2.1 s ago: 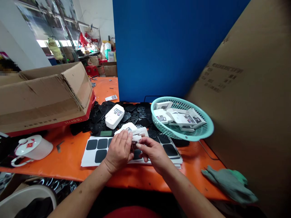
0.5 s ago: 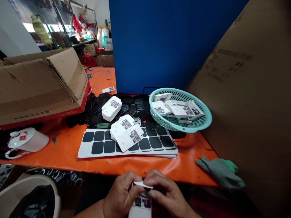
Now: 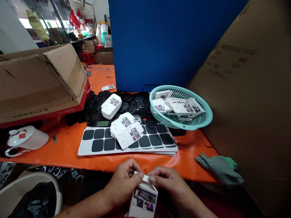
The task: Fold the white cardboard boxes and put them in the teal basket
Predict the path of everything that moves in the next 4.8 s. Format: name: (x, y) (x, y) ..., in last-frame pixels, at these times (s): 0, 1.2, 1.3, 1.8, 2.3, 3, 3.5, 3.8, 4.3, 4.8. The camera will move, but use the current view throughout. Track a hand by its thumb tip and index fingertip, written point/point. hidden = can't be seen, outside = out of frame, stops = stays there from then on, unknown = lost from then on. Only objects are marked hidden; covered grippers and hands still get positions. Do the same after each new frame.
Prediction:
white cardboard box: (144, 200) (142, 196) (142, 196) (143, 199) (142, 201) (182, 119) stops
white cardboard box: (130, 136) (130, 136) (130, 136) (130, 136) (130, 136) (133, 132) (137, 142) (139, 146) (143, 162) (141, 165)
left hand: (144, 174)/(139, 175) (138, 167)/(137, 174) (139, 167)/(136, 176) (141, 175)/(139, 177) (138, 183)/(141, 184) (130, 140)/(129, 125) (133, 148)/(132, 132) (130, 149)/(137, 138) (143, 168)/(141, 154) (138, 164)/(142, 165)
right hand: (148, 178)/(148, 179) (149, 178)/(145, 172) (148, 179)/(145, 174) (149, 181)/(148, 181) (150, 193)/(147, 186) (137, 138)/(138, 129) (142, 139)/(140, 137) (139, 150)/(140, 148) (141, 161)/(140, 166) (146, 161)/(145, 158)

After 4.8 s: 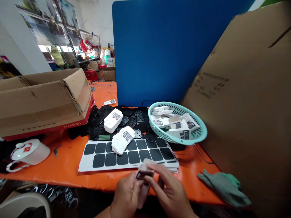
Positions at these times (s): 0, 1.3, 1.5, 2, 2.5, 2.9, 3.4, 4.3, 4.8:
white cardboard box: (144, 180) (141, 217) outside outside outside outside outside (170, 127) (170, 127)
white cardboard box: (124, 138) (124, 138) (124, 138) (124, 138) (124, 138) (124, 138) (124, 138) (134, 150) (134, 154)
left hand: (140, 180)/(144, 182) (142, 191)/(139, 199) (140, 192)/(138, 197) (136, 196)/(134, 197) (135, 198)/(131, 196) (130, 201)/(131, 198) (131, 205)/(132, 202) (128, 159)/(130, 145) (126, 155)/(129, 143)
right hand: (148, 176)/(146, 174) (146, 197)/(147, 198) (146, 198)/(146, 198) (143, 199)/(141, 201) (138, 195)/(137, 199) (140, 199)/(137, 200) outside/(136, 207) (139, 153)/(142, 143) (139, 152)/(142, 148)

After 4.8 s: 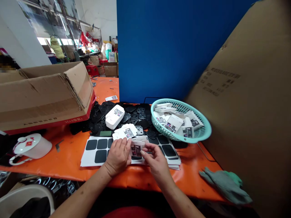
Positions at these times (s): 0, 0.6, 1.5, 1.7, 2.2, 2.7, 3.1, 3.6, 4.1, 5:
white cardboard box: (136, 151) (137, 153) (144, 201) (143, 201) (139, 208) (138, 212) (137, 213) (142, 202) (177, 125) (177, 125)
white cardboard box: hidden (133, 151) (133, 151) (133, 151) (133, 151) (133, 151) (133, 151) (133, 151) (138, 151) (146, 171)
left hand: (128, 151)/(131, 139) (131, 157)/(134, 147) (142, 190)/(140, 171) (142, 191)/(140, 179) (139, 183)/(137, 179) (140, 181)/(135, 186) (140, 181)/(134, 185) (130, 176)/(135, 168) (133, 161)/(137, 140) (143, 179)/(145, 181)
right hand: (141, 149)/(145, 145) (138, 158)/(136, 158) (151, 191)/(147, 177) (151, 193)/(149, 187) (147, 190)/(147, 188) (144, 189)/(145, 192) (143, 187)/(144, 193) (151, 181)/(151, 178) (150, 158)/(150, 151) (150, 177)/(146, 173)

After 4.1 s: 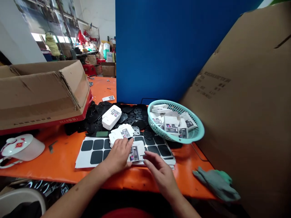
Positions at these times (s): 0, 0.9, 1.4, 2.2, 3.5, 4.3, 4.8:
white cardboard box: (134, 152) (141, 172) (143, 198) outside (182, 125) stops
white cardboard box: (123, 133) (123, 133) (123, 133) (123, 133) (127, 135) (143, 167) (140, 199)
left hand: (130, 162)/(134, 141) (139, 180)/(141, 181) (140, 194)/(140, 184) (146, 198)/(141, 199) (126, 143)/(124, 127) (134, 175)/(138, 161) (140, 191)/(142, 193)
right hand: (146, 158)/(146, 152) (145, 178)/(142, 173) (149, 190)/(146, 195) (150, 200)/(150, 201) (149, 159)/(146, 155) (138, 177)/(135, 177) (149, 188)/(146, 183)

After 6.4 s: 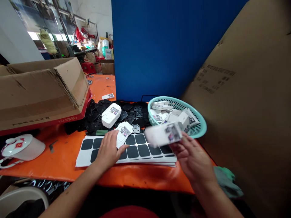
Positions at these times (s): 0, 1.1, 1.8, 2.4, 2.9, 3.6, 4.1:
white cardboard box: (164, 134) (171, 105) stops
white cardboard box: (123, 133) (124, 133) (126, 137) (132, 137) (133, 140) (143, 196) (145, 211)
left hand: (126, 146)/(119, 132) (124, 141)/(121, 125) (125, 144)/(125, 127) (128, 145)/(130, 133) (126, 147)/(126, 134) (140, 196)/(140, 181) (144, 195)/(140, 193)
right hand: (177, 140)/(175, 137) (142, 163)/(140, 163) (139, 152)/(138, 148) (130, 145)/(132, 143) (136, 142)/(137, 146) (150, 181)/(144, 185) (150, 195)/(147, 186)

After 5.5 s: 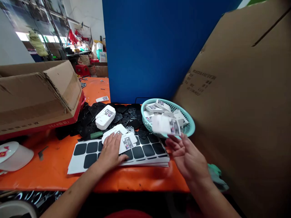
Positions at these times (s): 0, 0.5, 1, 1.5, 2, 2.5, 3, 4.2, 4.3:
white cardboard box: (125, 144) (133, 155) (133, 161) (132, 168) (136, 181) (137, 195) (138, 210) outside outside
left hand: (125, 154)/(122, 136) (127, 163)/(130, 148) (126, 168)/(129, 155) (124, 173)/(128, 159) (132, 188)/(134, 181) (138, 192)/(138, 190) (138, 201)/(135, 191) (141, 194)/(135, 197) (141, 196)/(136, 201)
right hand: (177, 137)/(173, 135) (135, 162)/(135, 149) (139, 163)/(139, 156) (138, 175)/(136, 168) (134, 186)/(135, 194) (142, 183)/(143, 172) (145, 197)/(136, 201) (143, 199)/(144, 202) (144, 202)/(144, 205)

